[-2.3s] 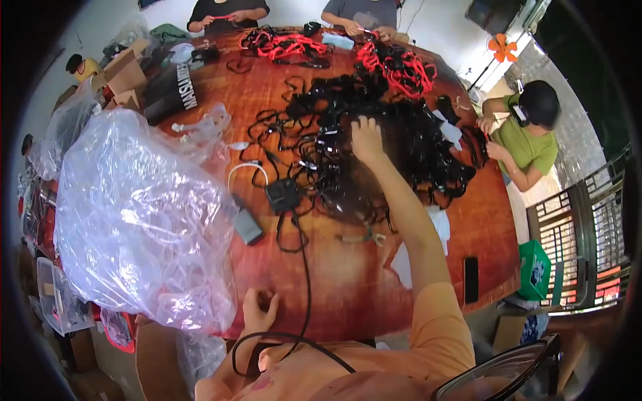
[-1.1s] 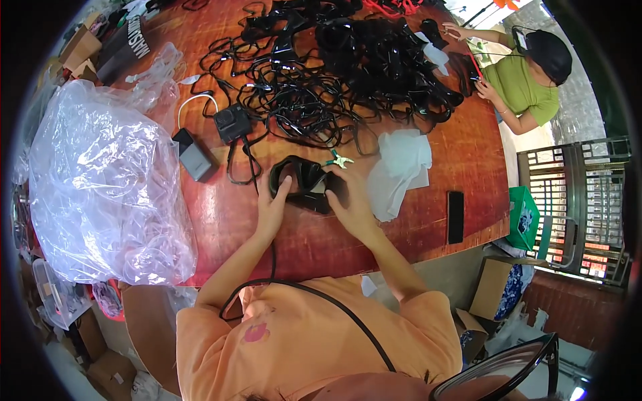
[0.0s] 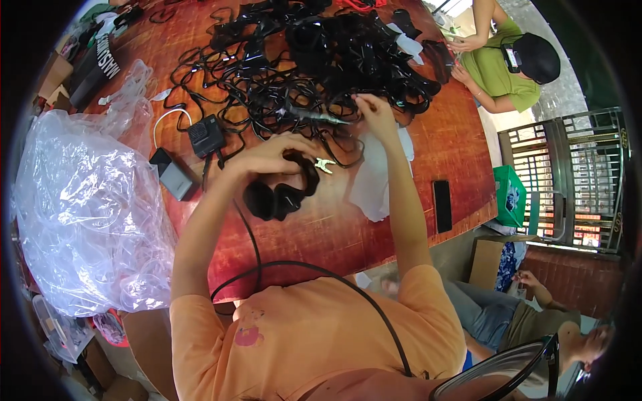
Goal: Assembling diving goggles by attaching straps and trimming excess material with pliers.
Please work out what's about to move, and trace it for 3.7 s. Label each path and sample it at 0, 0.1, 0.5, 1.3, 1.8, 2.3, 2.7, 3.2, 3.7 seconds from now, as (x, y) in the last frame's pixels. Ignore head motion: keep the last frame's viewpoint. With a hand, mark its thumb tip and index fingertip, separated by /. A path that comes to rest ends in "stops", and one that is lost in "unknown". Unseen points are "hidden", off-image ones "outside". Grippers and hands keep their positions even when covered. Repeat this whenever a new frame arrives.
black silicone mask skirt: (282, 190) (295, 190) (301, 192) (299, 220) (299, 220) (299, 220) (304, 218) (289, 143) hidden
black silicone mask skirt: hidden hidden (373, 76) (296, 136) (273, 152) (280, 161) (365, 96) hidden hidden
white wrapping paper: (379, 175) (379, 175) (379, 175) (379, 175) (397, 142) (410, 149) (410, 149) (422, 150) (418, 165)
left hand: (297, 168)/(316, 150) (304, 171)/(310, 146) (272, 207)/(277, 180) (263, 115)/(259, 109) (235, 139)/(236, 132) (248, 158)/(245, 151) (287, 236)/(287, 227) (281, 122)/(279, 123) (281, 54)/(288, 64)
right hand: (356, 99)/(352, 99) (363, 105)/(362, 103) (372, 61)/(373, 56) (330, 145)/(328, 130) (427, 116)/(423, 107) (311, 154)/(310, 131) (390, 95)/(383, 92) (396, 148)/(406, 126) (378, 150)/(394, 130)

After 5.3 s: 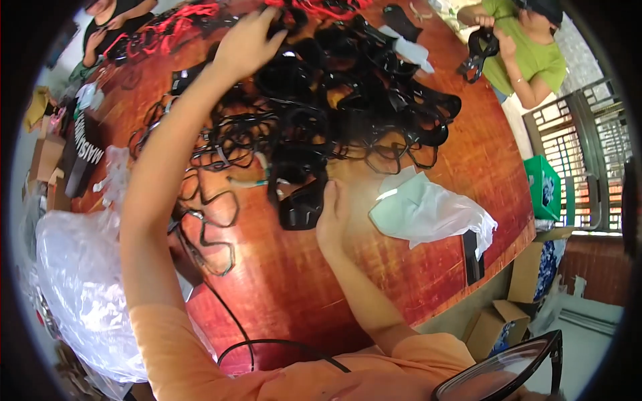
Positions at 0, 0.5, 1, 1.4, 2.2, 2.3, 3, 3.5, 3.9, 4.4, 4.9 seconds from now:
black silicone mask skirt: (299, 192) (299, 192) (299, 192) (299, 192) (357, 183) (360, 200) (375, 249) stops
red goggle frame with black strap: hidden hidden hidden hidden (279, 190) (278, 195) (286, 207) (331, 135) (283, 294) (304, 304) (309, 313)
red goggle frame with black strap: hidden hidden hidden hidden (210, 169) (215, 181) (219, 188) (225, 180) (238, 186) stops
left hand: (282, 40)/(276, 23) (312, 1)/outside outside outside (240, 201)/(227, 197) (241, 207)/(225, 200) (254, 206)/(234, 192) (176, 172)/(174, 156) (221, 304)/(228, 288) (275, 314)/(264, 300) (283, 318)/(273, 315)
right hand: (333, 188)/(329, 186) (310, 224)/(308, 228) (307, 229)/(308, 227) (319, 219)/(314, 223) (399, 154)/(379, 143) (399, 166)/(378, 154) (312, 238)/(313, 219) (427, 130)/(414, 144) (338, 250)/(322, 241) (398, 242)/(414, 225) (380, 198)/(383, 189)

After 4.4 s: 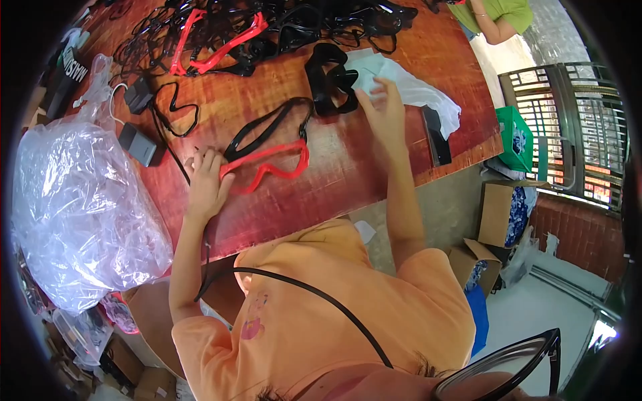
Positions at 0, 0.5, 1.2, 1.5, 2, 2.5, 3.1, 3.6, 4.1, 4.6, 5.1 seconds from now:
black silicone mask skirt: (331, 80) (331, 84) (331, 61) (218, 139) (241, 144) (246, 144) (250, 130) (253, 134) (252, 138) (250, 136) (247, 143)
red goggle frame with black strap: (264, 165) (268, 170) (275, 169) (271, 170) (264, 168) (263, 154) (258, 131) (260, 133) (253, 137) (251, 136) (254, 140)
left hand: (233, 177)/(224, 163) (241, 177)/(231, 174) (245, 177)/(237, 178) (241, 181)/(233, 182) (233, 172)/(222, 174) (226, 148)/(215, 128) (225, 134)/(213, 130) (225, 140)/(219, 135) (223, 142)/(219, 123) (221, 137)/(219, 130) (217, 144)/(220, 126)
right hand: (356, 93)/(371, 83) (339, 63)/(342, 54) (354, 30)/(326, 14) (253, 133)/(235, 121) (285, 144)/(274, 136) (301, 150)/(275, 122) (286, 108)/(280, 96) (288, 111)/(275, 95) (277, 121)/(271, 111) (279, 112)/(274, 105) (271, 134)/(267, 123)

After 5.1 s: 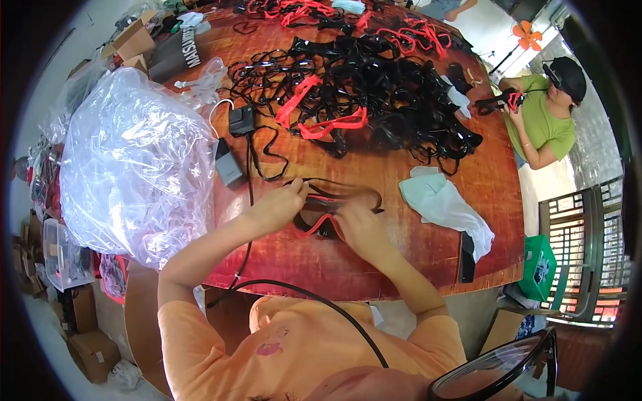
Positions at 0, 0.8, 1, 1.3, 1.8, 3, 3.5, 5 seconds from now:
black silicone mask skirt: (323, 216) (325, 219) (327, 217) (329, 222) (335, 225) (337, 224) (340, 225) (346, 177)
red goggle frame with black strap: (325, 215) (327, 214) (329, 212) (330, 216) (335, 224) (340, 223) (342, 221) (348, 170)
left hand: (294, 203)/(301, 189) (309, 238)/(305, 225) (306, 236)/(302, 227) (303, 238)/(303, 232) (312, 240)/(318, 228) (313, 240)/(315, 238) (319, 241)/(320, 242) (316, 149)/(318, 138)
right hand: (341, 216)/(341, 206) (340, 226)/(340, 206) (340, 226)/(337, 208) (340, 231)/(333, 213) (342, 235)/(340, 219) (342, 233)/(335, 224) (346, 232)/(337, 222) (395, 169)/(397, 158)

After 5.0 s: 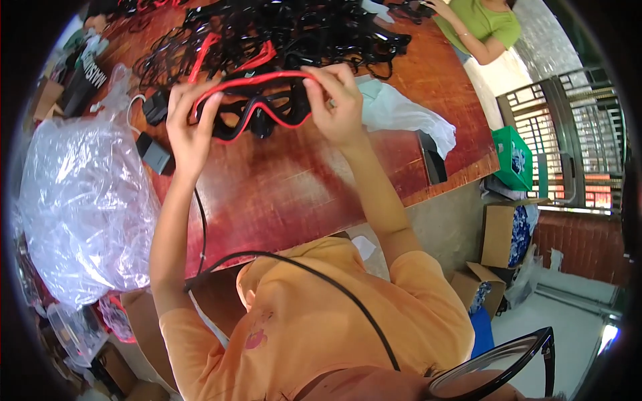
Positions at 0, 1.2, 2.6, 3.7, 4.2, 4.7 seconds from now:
black silicone mask skirt: (258, 108) (269, 147) (272, 149) (275, 142) (279, 148) (280, 146)
red goggle frame with black strap: (257, 101) (269, 146) (272, 148) (274, 139) (279, 146) (279, 144)
clear goggle lens: hidden (370, 107) (284, 154) (294, 151) stops
left hand: (217, 95)/(216, 83) (235, 145)/(233, 136) (229, 159)/(231, 140) (247, 152)/(240, 143) (250, 149)/(246, 140) (241, 147)/(245, 137)
right hand: (308, 81)/(306, 69) (378, 89)/(381, 75) (305, 138)/(305, 130) (326, 133)/(323, 126) (324, 135)/(323, 127) (313, 135)/(314, 128)

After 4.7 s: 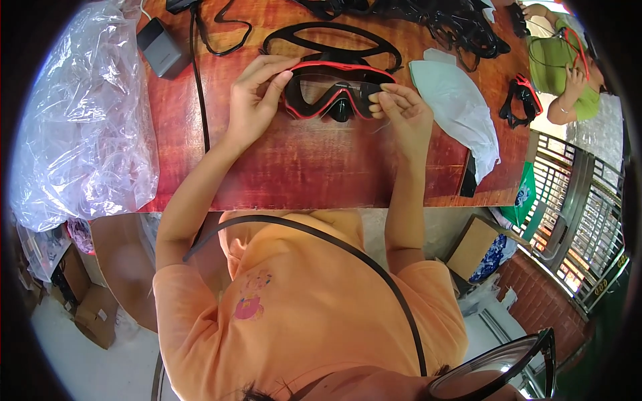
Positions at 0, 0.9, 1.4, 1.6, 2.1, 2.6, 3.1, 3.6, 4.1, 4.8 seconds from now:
black silicone mask skirt: (338, 90) (338, 90) (333, 88) (324, 86) (325, 85) (315, 88) (307, 117) (311, 105) (305, 90) (280, 92)
red goggle frame with black strap: (338, 87) (338, 88) (334, 86) (324, 85) (325, 83) (315, 85) (308, 115) (311, 102) (305, 88) (281, 90)
clear goggle lens: (343, 99) (337, 96) (333, 91) (323, 89) (325, 86) (315, 90) (307, 119) (311, 107) (304, 93) (280, 92)
left hand: (286, 72)/(297, 60) (294, 84)/(296, 63) (288, 86)/(293, 57) (283, 71)/(282, 48) (290, 64)/(287, 50) (262, 69)/(258, 52) (266, 97)/(261, 66) (274, 82)/(267, 58) (264, 68)/(255, 57) (239, 79)/(234, 74)
right hand: (381, 94)/(382, 85) (378, 88)/(397, 72) (371, 84)/(377, 68) (360, 85)/(367, 70) (367, 80)/(373, 65) (395, 68)/(380, 58) (287, 84)/(304, 108) (290, 64)/(289, 86) (325, 84)/(320, 50) (328, 84)/(334, 66)

